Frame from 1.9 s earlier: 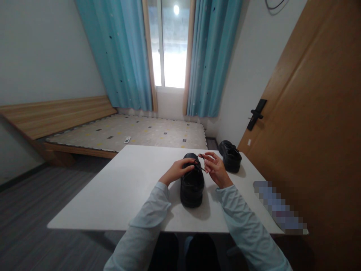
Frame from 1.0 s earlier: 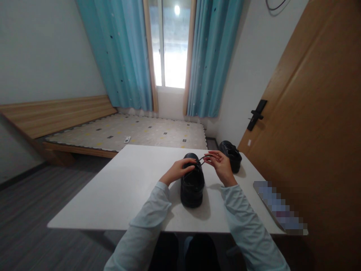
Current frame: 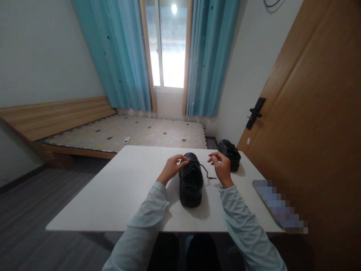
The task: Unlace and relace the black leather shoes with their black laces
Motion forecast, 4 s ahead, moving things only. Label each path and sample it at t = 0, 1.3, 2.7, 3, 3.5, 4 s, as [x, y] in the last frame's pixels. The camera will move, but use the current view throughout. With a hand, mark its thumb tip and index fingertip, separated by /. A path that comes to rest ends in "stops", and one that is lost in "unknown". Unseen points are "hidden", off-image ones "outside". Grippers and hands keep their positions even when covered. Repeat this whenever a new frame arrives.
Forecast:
black shoelace: [199, 166] [190, 164] [188, 164] [188, 164] [186, 161] [186, 161]
left hand: [188, 162]/[189, 162] [190, 162]/[188, 164] [187, 167]/[185, 162] [185, 166]/[186, 165] [181, 158]/[183, 159] [178, 156]/[179, 157]

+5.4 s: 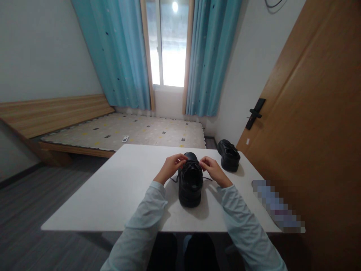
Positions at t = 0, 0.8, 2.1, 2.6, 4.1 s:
right hand: [199, 162]/[200, 165] [197, 161]/[199, 164] [200, 161]/[201, 157] [201, 163]/[199, 159] [207, 157]/[208, 158]

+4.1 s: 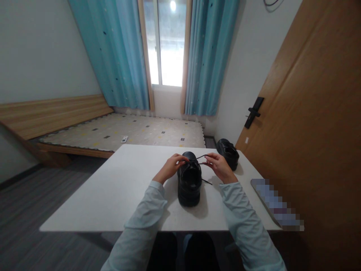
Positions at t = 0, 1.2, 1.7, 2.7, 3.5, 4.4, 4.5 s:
black shoelace: [197, 162] [197, 162] [196, 163] [190, 163] stops
right hand: [205, 156]/[207, 158] [207, 159]/[207, 160] [204, 163]/[203, 163] [193, 172]/[192, 159] stops

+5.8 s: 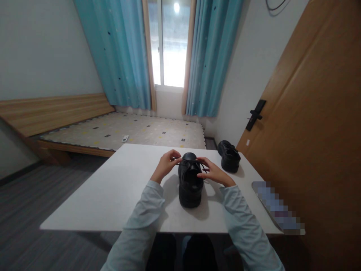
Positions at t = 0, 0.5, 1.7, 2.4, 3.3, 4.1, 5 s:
black shoelace: [187, 162] [188, 162] [189, 162] [192, 163] [195, 163] [196, 162] [199, 161]
left hand: [182, 159]/[180, 158] [181, 164]/[180, 161] [167, 148]/[170, 155] [187, 163]/[186, 164] [186, 163]/[189, 160] stops
right hand: [197, 176]/[196, 159] [197, 176]/[196, 160] [200, 164]/[197, 161] [198, 163]/[199, 163] [200, 162]/[200, 159] [201, 161]/[202, 161] [205, 162]/[206, 159]

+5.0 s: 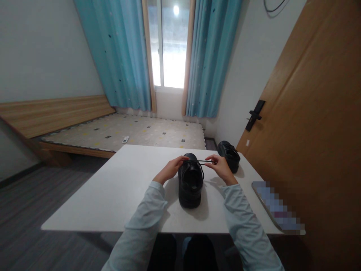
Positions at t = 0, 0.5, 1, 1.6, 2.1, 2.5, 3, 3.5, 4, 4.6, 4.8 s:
right hand: [205, 163]/[206, 161] [211, 162]/[213, 162] [216, 159]/[217, 160] [220, 156]/[223, 156] [225, 154]/[227, 153] [226, 152]/[226, 150] [211, 158]/[210, 156] [197, 166]/[196, 158] [194, 173]/[195, 157] stops

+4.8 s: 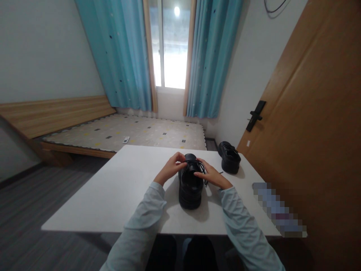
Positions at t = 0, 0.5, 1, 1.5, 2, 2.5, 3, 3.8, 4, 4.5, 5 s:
black shoelace: [192, 163] [188, 161] [189, 161] [187, 162] [183, 160] [183, 160] [191, 163] [191, 163] [191, 163] [196, 160] [200, 162]
left hand: [187, 163]/[184, 161] [181, 158]/[178, 155] [183, 164]/[182, 161] [173, 162]/[175, 158] [167, 155]/[168, 152] [164, 153]/[165, 150] [179, 162]/[178, 152] [182, 162]/[186, 161] stops

